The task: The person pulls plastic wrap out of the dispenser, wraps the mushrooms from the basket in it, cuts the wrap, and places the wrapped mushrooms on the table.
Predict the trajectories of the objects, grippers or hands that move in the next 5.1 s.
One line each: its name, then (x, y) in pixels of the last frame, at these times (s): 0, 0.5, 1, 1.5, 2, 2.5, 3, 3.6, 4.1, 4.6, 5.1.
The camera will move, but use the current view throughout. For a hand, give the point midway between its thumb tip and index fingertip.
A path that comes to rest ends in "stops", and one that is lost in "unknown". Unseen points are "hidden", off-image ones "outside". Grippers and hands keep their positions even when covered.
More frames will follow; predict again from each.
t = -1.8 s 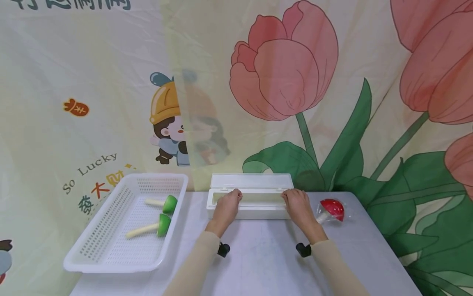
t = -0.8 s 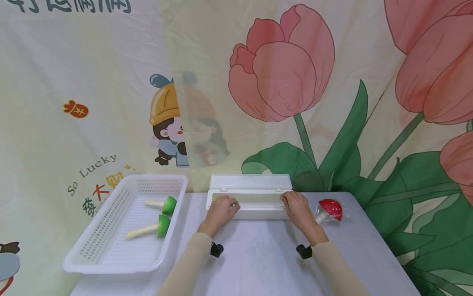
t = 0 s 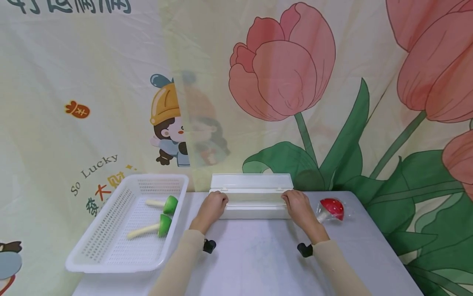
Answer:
left hand: (225, 203) (231, 202) (233, 206) (235, 205) (236, 205) (236, 200) (233, 202) (224, 200) (223, 202) (224, 204) (217, 194)

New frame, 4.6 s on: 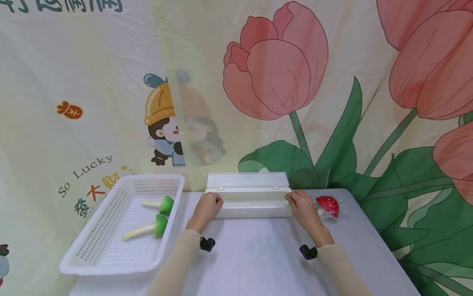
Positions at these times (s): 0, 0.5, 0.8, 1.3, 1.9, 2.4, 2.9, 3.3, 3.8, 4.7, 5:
clear plastic wrap sheet: (252, 200) (250, 198) (249, 197) (250, 195) (250, 195) (252, 198) (251, 196) (251, 195) (251, 197) (252, 188) (253, 199)
left hand: (220, 203) (212, 193) (209, 192) (210, 188) (207, 187) (214, 201) (209, 196) (209, 193) (207, 197) (203, 180) (201, 201)
right hand: (284, 199) (284, 198) (284, 195) (286, 190) (291, 188) (292, 196) (294, 192) (297, 189) (299, 192) (305, 177) (308, 193)

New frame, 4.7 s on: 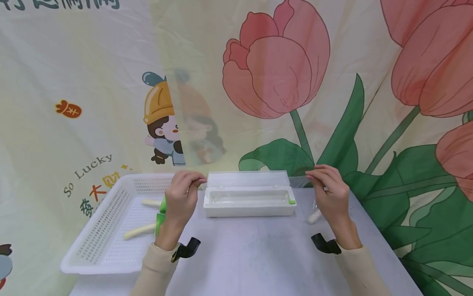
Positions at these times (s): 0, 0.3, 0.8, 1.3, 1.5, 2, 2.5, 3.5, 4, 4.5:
clear plastic wrap sheet: (253, 187) (254, 198) (253, 232) (252, 248) (253, 248) (253, 250) stops
left hand: (203, 180) (201, 201) (205, 262) (210, 295) outside outside outside (151, 215) (129, 185) (131, 208)
right hand: (306, 176) (309, 193) (304, 250) (298, 291) (299, 293) outside outside (291, 281) stops

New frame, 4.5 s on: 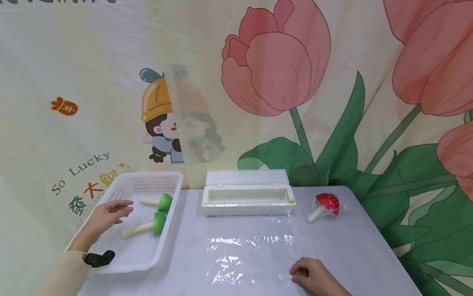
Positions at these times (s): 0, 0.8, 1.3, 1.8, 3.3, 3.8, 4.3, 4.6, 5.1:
green-capped toy mushroom: (149, 226) (149, 226) (151, 228) (152, 223) (225, 206) (253, 229) (258, 243) stops
left hand: (129, 207) (137, 223) (143, 229) (144, 225) (219, 210) (247, 232) (253, 246) stops

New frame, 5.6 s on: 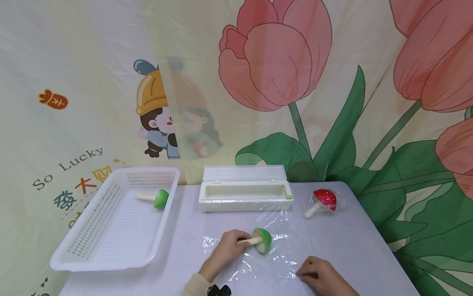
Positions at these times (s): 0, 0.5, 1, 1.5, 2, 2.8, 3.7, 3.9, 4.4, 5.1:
clear plastic wrap sheet: (252, 249) (253, 249) (251, 238) (248, 235) (246, 234) (246, 234) (245, 238) (244, 237) stops
left hand: (249, 243) (250, 243) (250, 246) (250, 246) (251, 247) (250, 246) (214, 256) (206, 268) (206, 276) (217, 242)
right hand: (296, 281) (295, 271) (278, 240) (268, 226) (258, 227) (264, 241) (261, 240) stops

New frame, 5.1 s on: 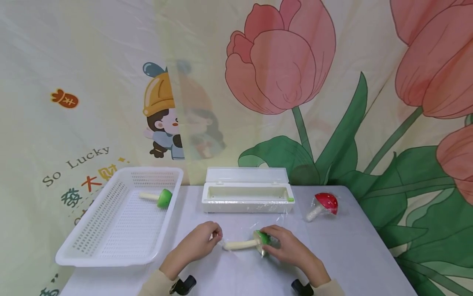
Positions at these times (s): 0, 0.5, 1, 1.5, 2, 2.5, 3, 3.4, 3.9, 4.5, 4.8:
clear plastic wrap sheet: (245, 234) (245, 232) (245, 233) (246, 232) (246, 232) (247, 231) (247, 229) (247, 227) (246, 223) (245, 221) (244, 219)
green-capped toy mushroom: (253, 243) (253, 243) (252, 242) (253, 242) (253, 242) (253, 241) (253, 237) (253, 233) (253, 228) (251, 225) (251, 223)
left hand: (219, 241) (225, 221) (214, 235) (224, 252) (232, 246) (233, 247) (233, 244) (233, 240) (231, 240) (230, 235) (232, 232)
right hand: (259, 241) (259, 241) (257, 240) (258, 239) (257, 238) (260, 234) (265, 240) (262, 234) (257, 227) (255, 222) (255, 219)

